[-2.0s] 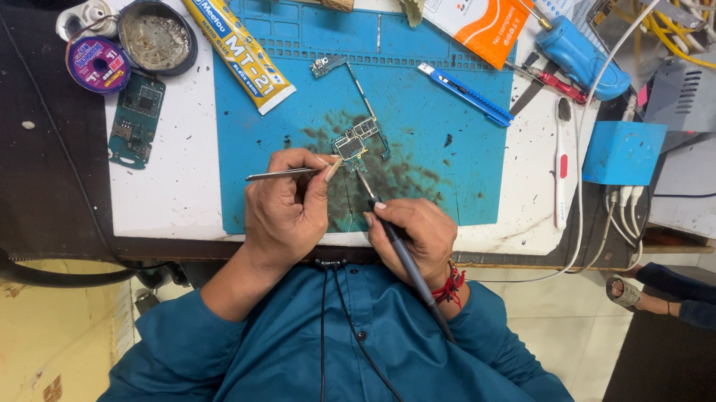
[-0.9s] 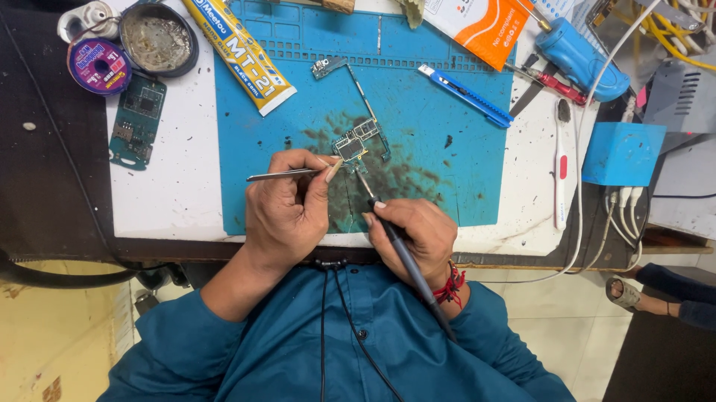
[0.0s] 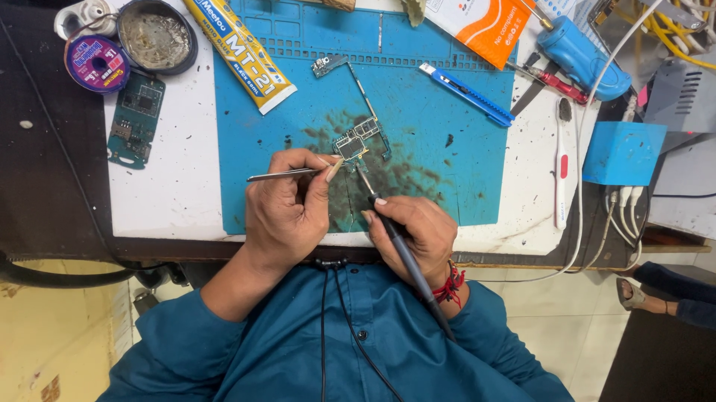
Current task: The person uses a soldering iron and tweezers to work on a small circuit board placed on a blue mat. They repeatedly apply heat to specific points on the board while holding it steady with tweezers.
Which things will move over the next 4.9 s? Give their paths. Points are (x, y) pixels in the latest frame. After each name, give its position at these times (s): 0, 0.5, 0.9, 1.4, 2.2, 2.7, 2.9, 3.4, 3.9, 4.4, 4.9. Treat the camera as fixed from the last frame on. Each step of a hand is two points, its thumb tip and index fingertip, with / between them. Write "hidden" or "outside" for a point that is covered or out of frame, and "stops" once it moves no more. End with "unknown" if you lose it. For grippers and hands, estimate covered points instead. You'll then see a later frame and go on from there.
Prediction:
dark grey soldering iron: (398, 243) (398, 242) (398, 242) (398, 242) (396, 181) (429, 195) (440, 209) (423, 200) stops
metal tweezers: (293, 173) (293, 174) (293, 174) (294, 172) (263, 179) (287, 176) (299, 179) (324, 157) stops
small circuit board with long thin arm: (357, 138) (357, 138) (357, 138) (357, 138) (357, 142) (357, 159) stops
left hand: (330, 167)/(319, 163) (331, 168)/(319, 163) (331, 168)/(320, 163) (331, 167)/(319, 162) (301, 175)/(279, 163) (326, 175)/(309, 164) (339, 168)/(322, 160) (354, 144)/(340, 140) stops
right hand: (369, 214)/(382, 202) (365, 215)/(380, 201) (364, 214)/(381, 200) (365, 215)/(382, 199) (358, 173)/(384, 122) (401, 169)/(412, 137) (416, 185)/(422, 158) (397, 175)/(409, 167) stops

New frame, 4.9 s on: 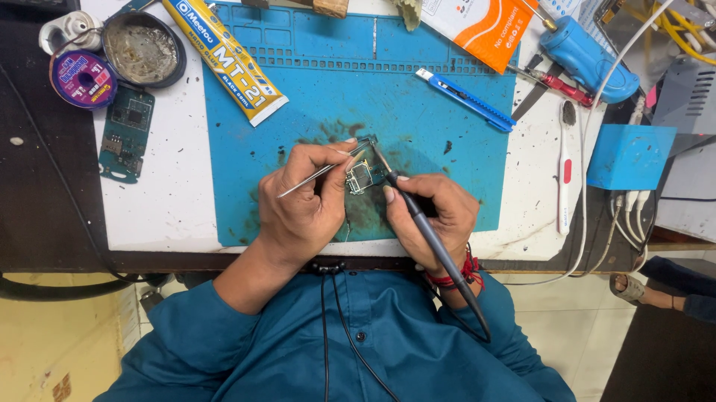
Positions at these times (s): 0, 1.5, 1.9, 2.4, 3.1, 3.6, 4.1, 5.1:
metal tweezers: (321, 172) (303, 174) stops
left hand: (349, 157)/(337, 155) (332, 159)/(320, 155) stops
right hand: (391, 189)/(404, 181) (380, 189)/(391, 177) stops

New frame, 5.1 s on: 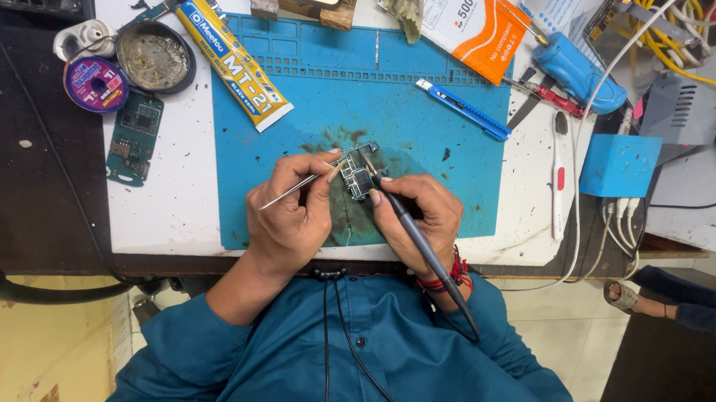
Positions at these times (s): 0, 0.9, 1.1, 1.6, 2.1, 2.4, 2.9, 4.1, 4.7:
dark grey soldering iron: (407, 223) (411, 205) (411, 210) (397, 190) (394, 216) (385, 234) (372, 237) stops
metal tweezers: (304, 182) (284, 213) (307, 220) (269, 186) stops
small circuit board with long thin arm: (355, 179) (369, 162) (366, 159) (366, 158) (352, 157) stops
left hand: (333, 167)/(322, 164) (325, 212)/(310, 200) (336, 220)/(325, 207) (304, 179)/(288, 170) stops
right hand: (377, 195)/(389, 183) (384, 184)/(407, 150) (396, 179)/(404, 150) (359, 181)/(395, 132) (370, 202)/(378, 177) (354, 205)/(366, 199) (345, 210)/(355, 203) stops

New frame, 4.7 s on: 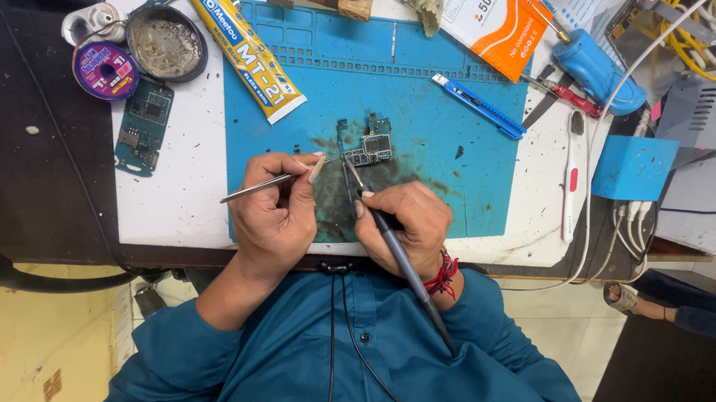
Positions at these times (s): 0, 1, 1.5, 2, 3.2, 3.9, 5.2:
dark grey soldering iron: (388, 236) (387, 233) (393, 189) (421, 224) (408, 241) stops
small circuit board with long thin arm: (367, 151) (367, 151) (371, 153) (379, 170) stops
left hand: (312, 171)/(301, 165) (312, 171)/(301, 164) (311, 170)/(293, 161) (321, 177)/(307, 170) stops
right hand: (357, 206)/(368, 200) (359, 205)/(368, 198) (346, 191)/(396, 130) (391, 198)/(406, 163) (377, 212)/(387, 207) stops

